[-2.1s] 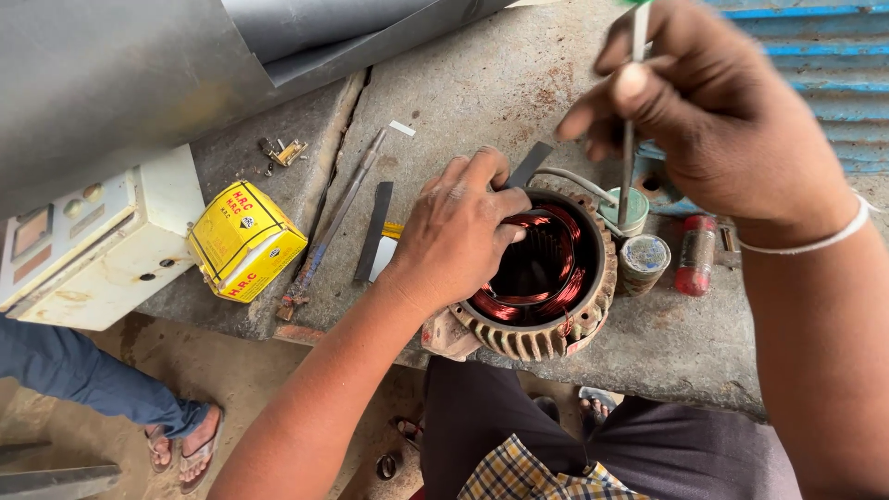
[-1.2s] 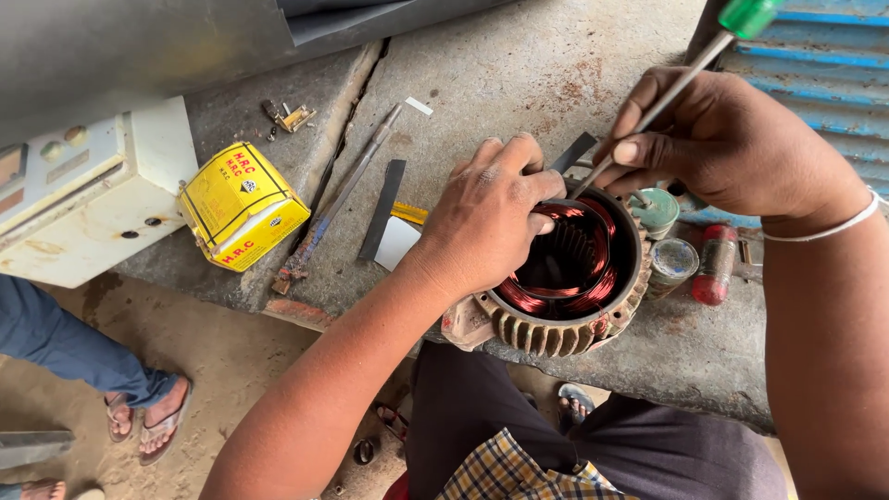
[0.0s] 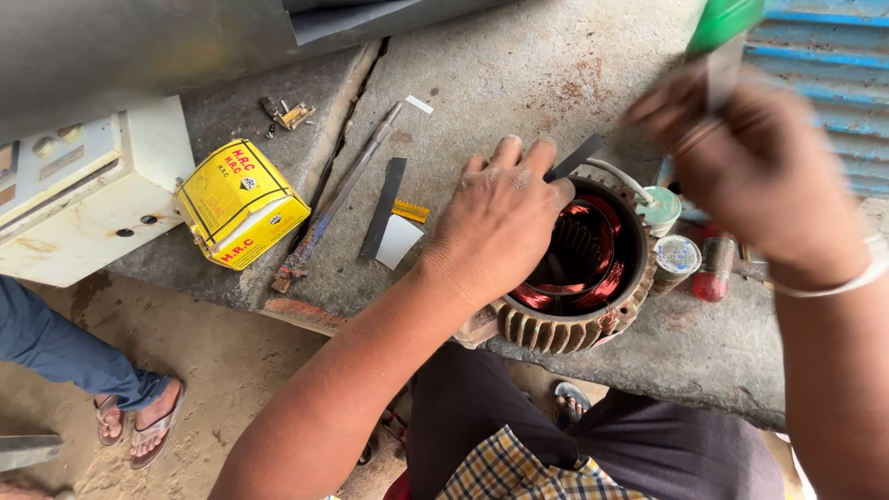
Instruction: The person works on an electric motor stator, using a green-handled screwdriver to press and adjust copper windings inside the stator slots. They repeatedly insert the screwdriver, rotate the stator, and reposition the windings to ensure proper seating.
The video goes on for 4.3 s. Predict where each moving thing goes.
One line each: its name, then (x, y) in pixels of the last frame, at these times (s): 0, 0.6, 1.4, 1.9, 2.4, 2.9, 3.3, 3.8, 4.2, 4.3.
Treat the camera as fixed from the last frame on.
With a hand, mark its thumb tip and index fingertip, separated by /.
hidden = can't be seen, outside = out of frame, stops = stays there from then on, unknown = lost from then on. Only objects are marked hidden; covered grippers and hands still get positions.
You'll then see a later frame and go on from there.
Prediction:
green-handled screwdriver: (722, 62) (587, 138) (592, 136) (776, 61) (636, 23) (624, 39) (622, 45) (627, 49) (634, 36) (632, 37)
black insulation paper strip: (578, 156) (560, 163) (571, 168) (571, 159) (556, 158) (554, 157) (552, 167) (552, 161) (556, 152) (554, 153)
left hand: (546, 203)/(543, 203) (548, 208)/(541, 200) (541, 196)/(553, 167) (535, 194)/(549, 158) (531, 199)/(541, 182) (530, 197)/(539, 186) stops
right hand: (626, 156)/(620, 139) (590, 214)/(593, 190) (591, 207)/(600, 181) (718, 120)/(691, 126) (598, 77)/(591, 87) (583, 90)/(584, 100) (584, 108)/(580, 113) (589, 102)/(580, 115) (589, 88)/(587, 101) (592, 97)/(589, 107)

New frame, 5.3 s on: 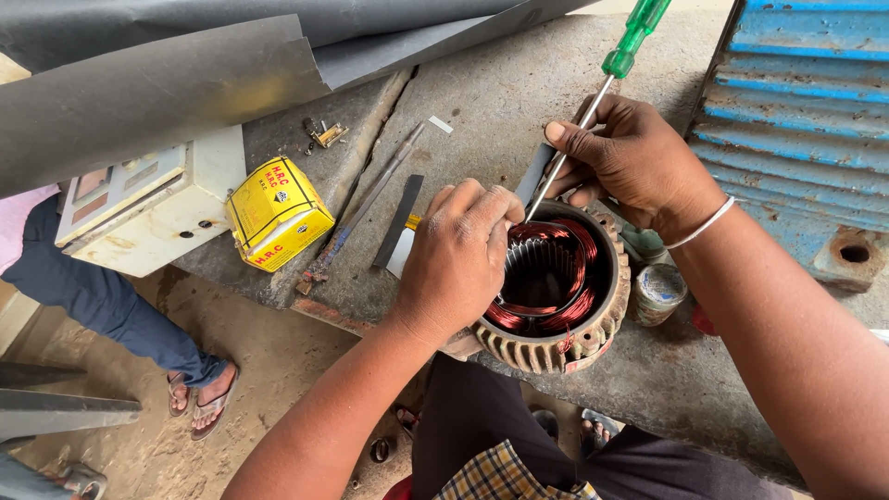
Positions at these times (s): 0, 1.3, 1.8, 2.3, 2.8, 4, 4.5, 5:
green-handled screwdriver: (608, 82) (669, 33) (561, 149) (562, 135) (554, 152) (544, 160) (649, 61) (618, 81)
black insulation paper strip: (533, 175) (546, 178) (540, 190) (535, 202) (535, 208) (549, 213) (542, 180) (532, 180)
left hand: (506, 223)/(511, 214) (507, 228)/(519, 210) (508, 220)/(517, 192) (506, 216)/(516, 195) (504, 220)/(518, 196) (505, 225)/(522, 203) (504, 221)/(514, 198) (501, 207)/(508, 193)
right hand: (556, 127)/(564, 138) (623, 60)/(624, 61) (549, 230)/(575, 202) (556, 199)/(569, 168) (564, 214)/(567, 197) (564, 204)/(570, 187) (608, 116)/(613, 129) (589, 95)/(592, 100)

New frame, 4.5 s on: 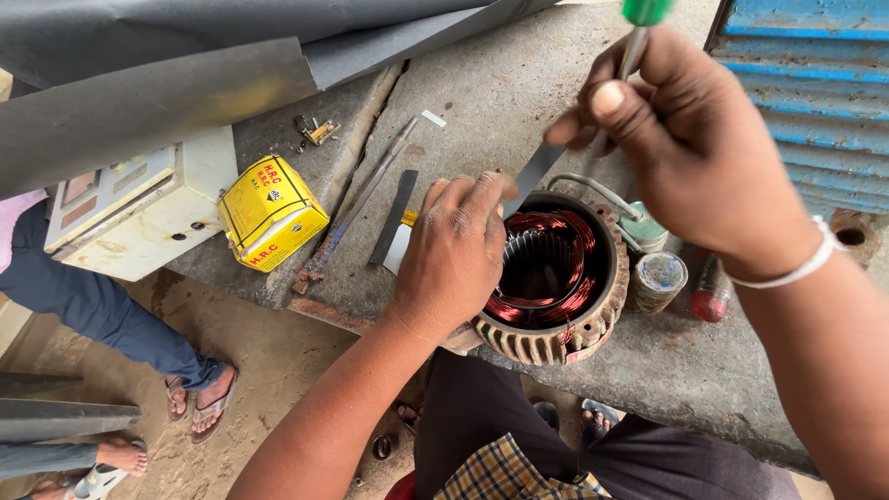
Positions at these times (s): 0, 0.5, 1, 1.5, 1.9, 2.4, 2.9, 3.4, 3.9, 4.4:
green-handled screwdriver: (636, 42) (608, 66) (614, 61) (597, 53) (597, 49) (604, 51) (591, 56) (590, 53) (586, 57) (581, 60)
black insulation paper strip: (533, 169) (523, 169) (522, 164) (518, 169) (520, 169) (525, 190) (537, 196) (543, 195) stops
right hand: (597, 100)/(602, 114) (579, 81)/(582, 87) (589, 76)/(580, 83) (562, 91)/(562, 89) (556, 92)/(562, 89) (564, 95)/(563, 96) (541, 111)/(555, 103) (540, 106)/(554, 99) (540, 106)/(554, 93) (539, 110)/(553, 102)

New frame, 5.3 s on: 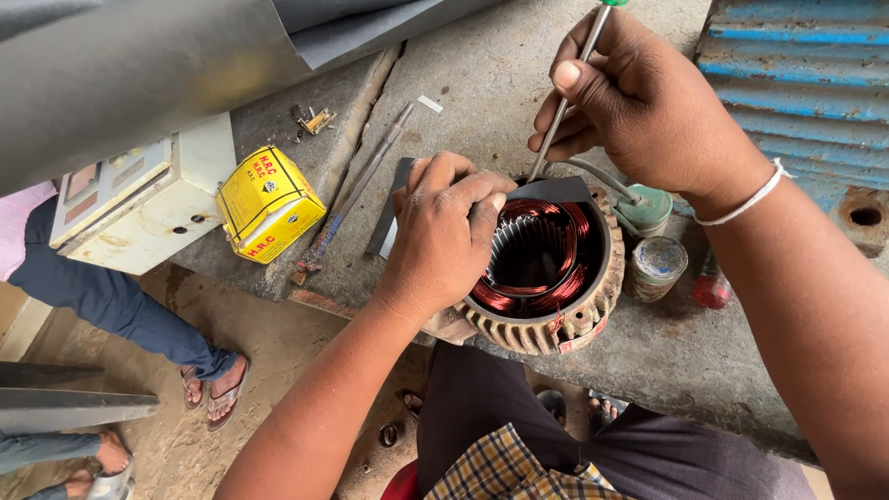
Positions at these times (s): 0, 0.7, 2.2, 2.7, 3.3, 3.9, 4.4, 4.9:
green-handled screwdriver: (597, 28) (590, 42) (585, 38) (544, 128) (552, 121) (543, 137) (586, 119) (639, 109)
motor stator with copper windings: (538, 262) (539, 264) (543, 265) (538, 264) (539, 258) (542, 262) (553, 264) (502, 269)
left hand: (495, 200)/(507, 189) (501, 201)/(497, 199) (494, 211)/(509, 198) (495, 201)/(502, 204) (515, 211)/(516, 209) (518, 211)/(528, 204) (517, 216)/(533, 199) (516, 219)/(544, 125)
right hand: (563, 67)/(563, 76) (534, 140)/(533, 137) (557, 138)/(552, 140) (561, 197)/(577, 194) (565, 188)/(595, 187) (564, 196)/(594, 205) (573, 208)/(613, 188) (667, 149)/(638, 181)

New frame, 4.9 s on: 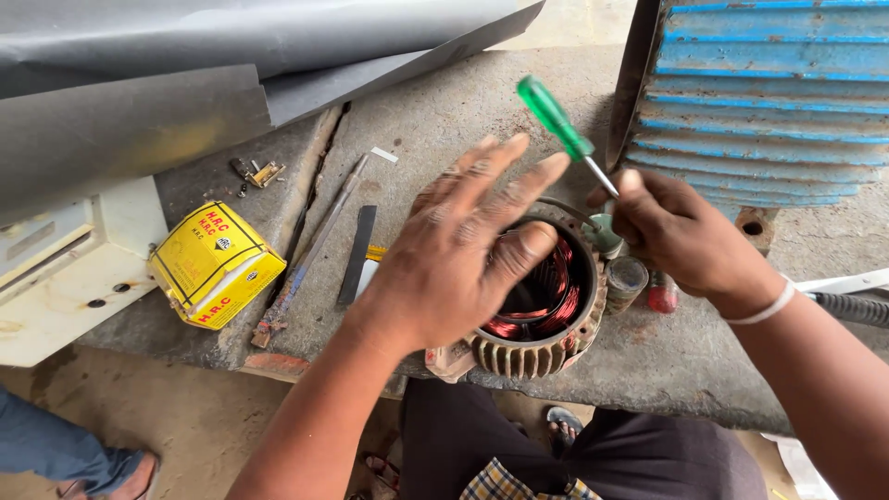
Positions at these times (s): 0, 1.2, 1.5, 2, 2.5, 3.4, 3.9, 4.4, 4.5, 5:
green-handled screwdriver: (588, 160) (716, 263) stops
motor stator with copper windings: (528, 292) (513, 297) (536, 313) (529, 262) (531, 260) (521, 245) (525, 253) (528, 244) (525, 238) (531, 248)
green-topped capacitor: (603, 233) (603, 233) (611, 259) (625, 304) (629, 309) (560, 353) stops
silver-topped capacitor: (625, 281) (625, 281) (625, 281) (590, 336) (591, 342) (504, 355) stops
left hand: (543, 245)/(551, 167) (444, 305)/(454, 242) (448, 324)/(456, 274) (534, 210)/(516, 134) (543, 225)/(494, 167) (507, 185)/(505, 177) (509, 189)/(507, 181) (559, 241)/(534, 168) (557, 243)/(520, 172) (562, 249)/(506, 163)
right hand: (621, 189)/(594, 216) (805, 417)/(766, 371) (643, 261)/(606, 219) (576, 196)/(560, 152) (555, 193)/(540, 165) (526, 186)/(520, 171) (532, 200)/(532, 186) (533, 157)/(507, 136) (544, 141)/(520, 110) (516, 215)/(491, 133)

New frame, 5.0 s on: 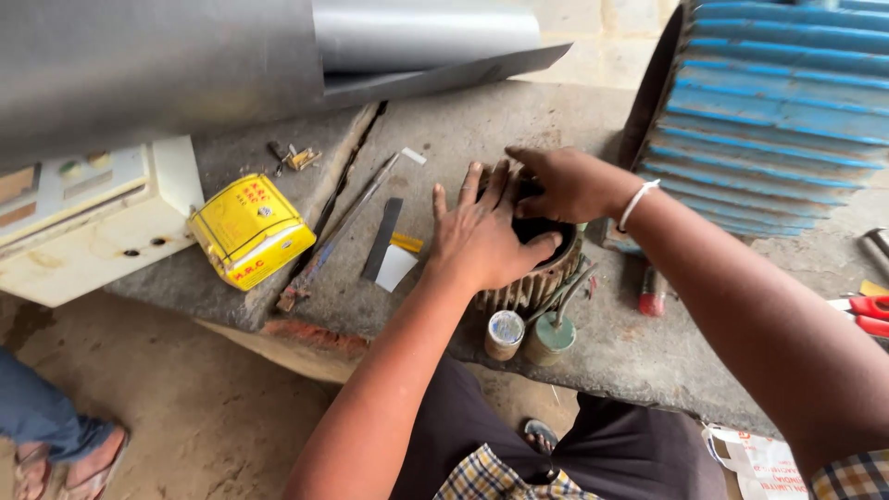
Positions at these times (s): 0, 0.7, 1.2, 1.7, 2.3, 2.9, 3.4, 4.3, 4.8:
motor stator with copper windings: (528, 243) (530, 240) (527, 236) (528, 230) (521, 237) (514, 228) (514, 244) stops
green-topped capacitor: (551, 337) (551, 337) (551, 337) (551, 337) (432, 290) (411, 269) stops
left hand: (557, 242)/(513, 168) (555, 238)/(509, 163) (554, 231)/(525, 172) (544, 196)/(515, 144) (506, 163)/(485, 128) (543, 230)/(496, 176) (532, 229)/(493, 166) (536, 228)/(497, 176) (533, 217)/(495, 169)
right hand: (518, 212)/(503, 141) (533, 201)/(536, 191) (532, 192)/(534, 178) (544, 160)/(550, 175) (601, 230)/(593, 191) (509, 188)/(506, 166) (510, 193)/(508, 178) (513, 197)/(504, 173) (510, 188)/(498, 171)

